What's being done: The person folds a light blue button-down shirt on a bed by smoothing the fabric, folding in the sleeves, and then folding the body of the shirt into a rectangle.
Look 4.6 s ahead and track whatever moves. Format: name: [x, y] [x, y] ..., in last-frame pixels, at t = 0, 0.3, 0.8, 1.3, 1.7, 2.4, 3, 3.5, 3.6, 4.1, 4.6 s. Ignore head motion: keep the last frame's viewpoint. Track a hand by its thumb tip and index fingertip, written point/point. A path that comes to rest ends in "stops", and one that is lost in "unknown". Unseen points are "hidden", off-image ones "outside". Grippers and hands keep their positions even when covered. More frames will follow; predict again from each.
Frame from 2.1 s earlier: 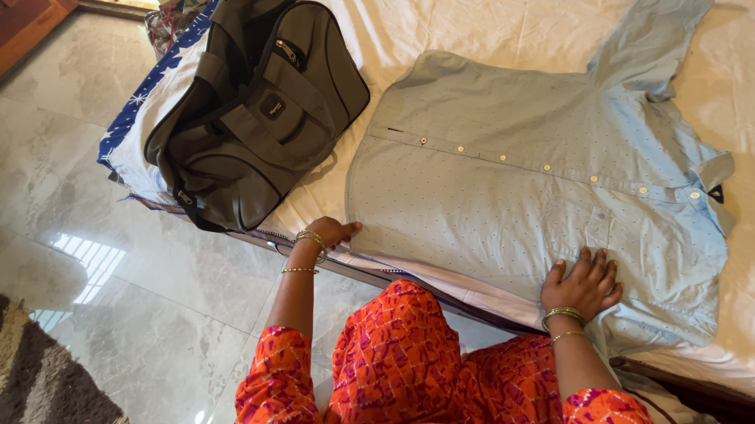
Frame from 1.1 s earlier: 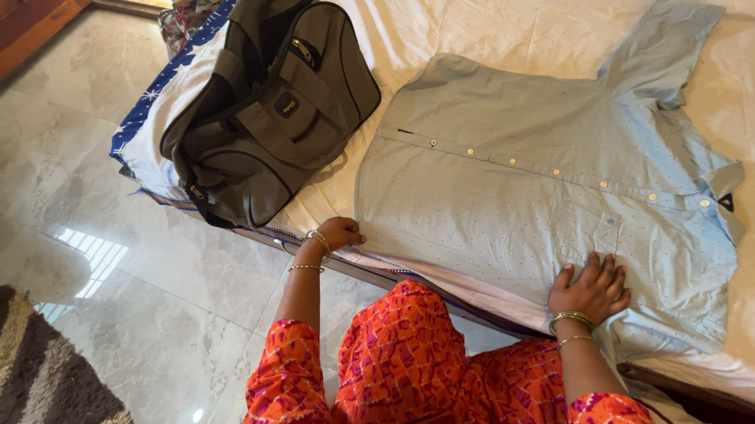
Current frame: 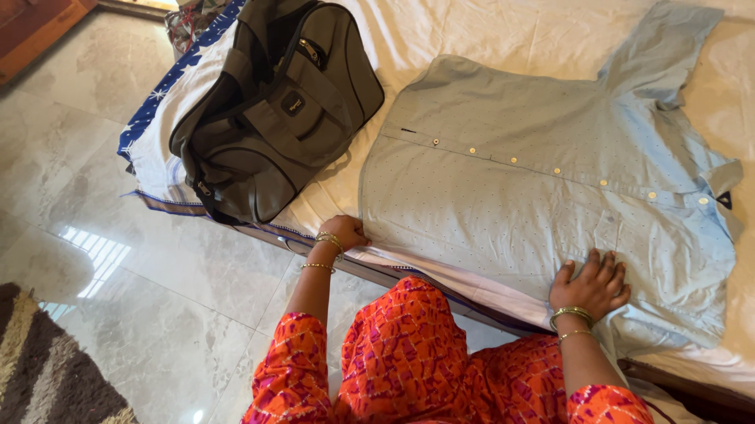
left hand: [369, 245]/[358, 239] [371, 243]/[358, 236] [528, 262]/[512, 225] [471, 235]/[447, 202] [416, 219]/[394, 193] [397, 249]/[377, 202] [381, 245]/[380, 202] [390, 262]/[378, 204] stops
right hand: [569, 262]/[594, 253] [566, 263]/[592, 251] [565, 261]/[589, 250] [567, 259]/[589, 252] [566, 257]/[589, 251] [572, 259]/[597, 246] [359, 248]/[379, 217] [404, 253]/[435, 225] [422, 252]/[452, 227] [487, 261]/[523, 243] [549, 275]/[591, 266]

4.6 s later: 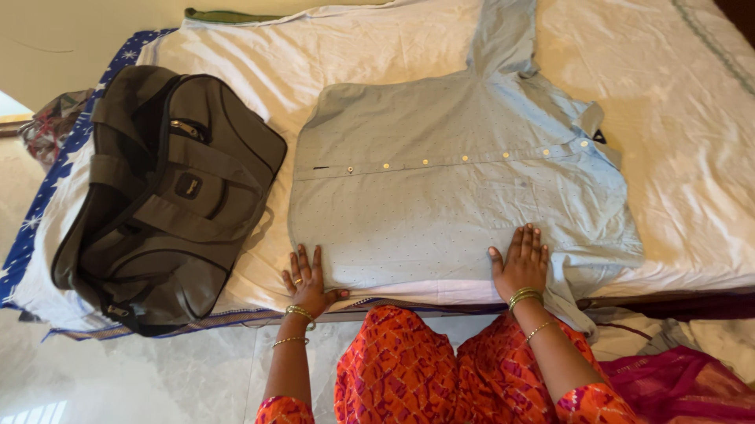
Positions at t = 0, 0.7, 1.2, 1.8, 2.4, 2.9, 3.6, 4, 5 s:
left hand: [348, 296]/[317, 247] [349, 293]/[317, 245] [351, 304]/[315, 247] [343, 278]/[314, 250] [341, 277]/[312, 250] [338, 276]/[309, 249] [338, 277]/[310, 251] [360, 257]/[324, 244] [500, 204]/[477, 177]
right hand: [492, 249]/[522, 227] [548, 213]/[585, 204] [559, 202]/[600, 197] [387, 241]/[400, 213] [469, 213]/[489, 193] [523, 202]/[548, 186] [562, 212]/[592, 195] stops

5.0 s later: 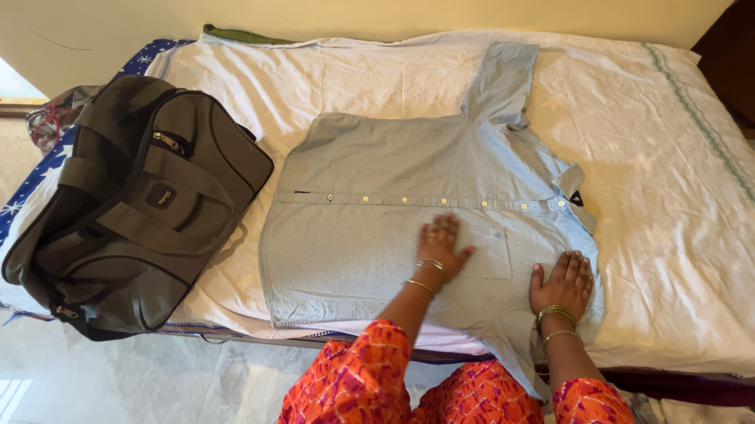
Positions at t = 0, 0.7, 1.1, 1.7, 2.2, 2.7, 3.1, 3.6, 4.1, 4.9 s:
left hand: [474, 247]/[455, 217] [337, 224]/[315, 204] [288, 230]/[263, 217] [399, 263]/[378, 242] [420, 281]/[401, 249] [301, 272]/[280, 253] [299, 269]/[281, 250] stops
right hand: [538, 265]/[570, 251] [539, 269]/[571, 254] [539, 268]/[570, 254] [541, 267]/[573, 251] [541, 265]/[572, 249] [544, 270]/[576, 254] [543, 254]/[574, 242] [441, 219]/[476, 210] [315, 241]/[342, 214] [356, 229]/[372, 207]

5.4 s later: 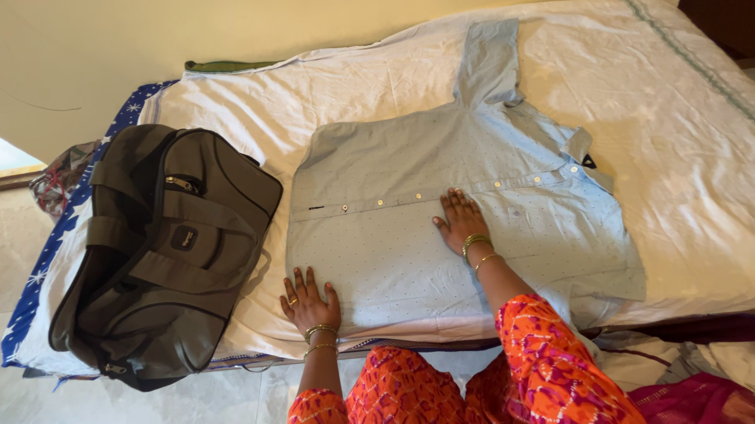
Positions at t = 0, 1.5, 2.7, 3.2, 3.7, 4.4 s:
light blue button-down shirt: [462, 200] [462, 200] [450, 218] [485, 236] outside outside
left hand: [327, 285]/[309, 267] [321, 300]/[297, 285] [305, 330]/[287, 323] [262, 353]/[209, 324] outside unknown
right hand: [436, 217]/[444, 193] [553, 307]/[570, 273] [556, 330]/[563, 322] [733, 290]/outside outside [680, 60]/[720, 2]

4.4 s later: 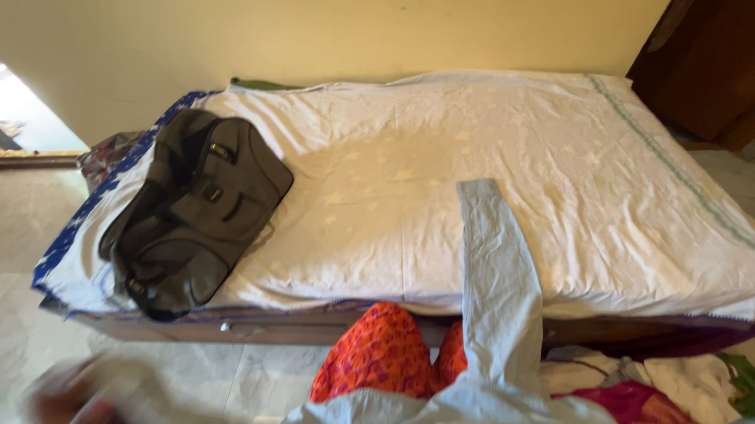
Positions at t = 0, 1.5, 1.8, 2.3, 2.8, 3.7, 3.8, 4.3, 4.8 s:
light blue button-down shirt: [484, 383] [449, 157] stops
right hand: [566, 82]/[582, 53] [539, 234]/[542, 237] [538, 244]/[532, 244] [525, 270]/[529, 245] [539, 252]/[548, 251] [546, 265]/[542, 264] [547, 258]/[539, 260] [514, 276]/[511, 280] [556, 268]/[556, 298]

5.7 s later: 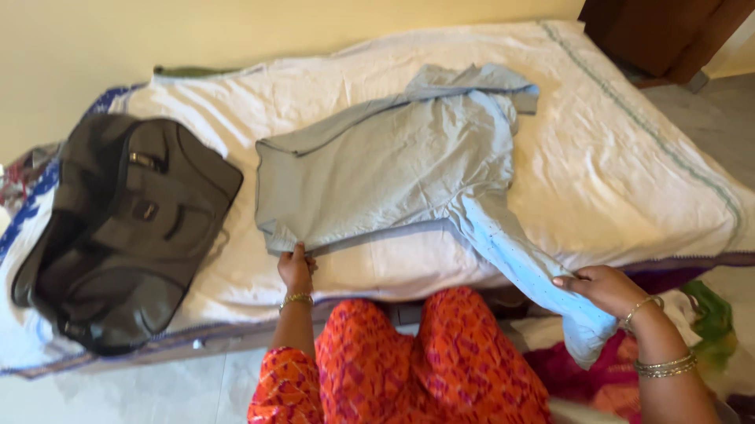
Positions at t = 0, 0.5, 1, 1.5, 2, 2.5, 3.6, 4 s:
light blue button-down shirt: [403, 168] [395, 222] [398, 216] stops
left hand: [300, 242]/[302, 248] [276, 316]/[282, 320] [254, 300]/[248, 309] [253, 312]/[254, 313] [259, 314]/[254, 317] stops
right hand: [556, 283]/[571, 297] [531, 344]/[546, 343] [511, 232]/[513, 250] [531, 235]/[531, 242] [523, 249]/[521, 247] [526, 255]/[527, 262] [524, 243]/[526, 248] [524, 242]/[525, 248]

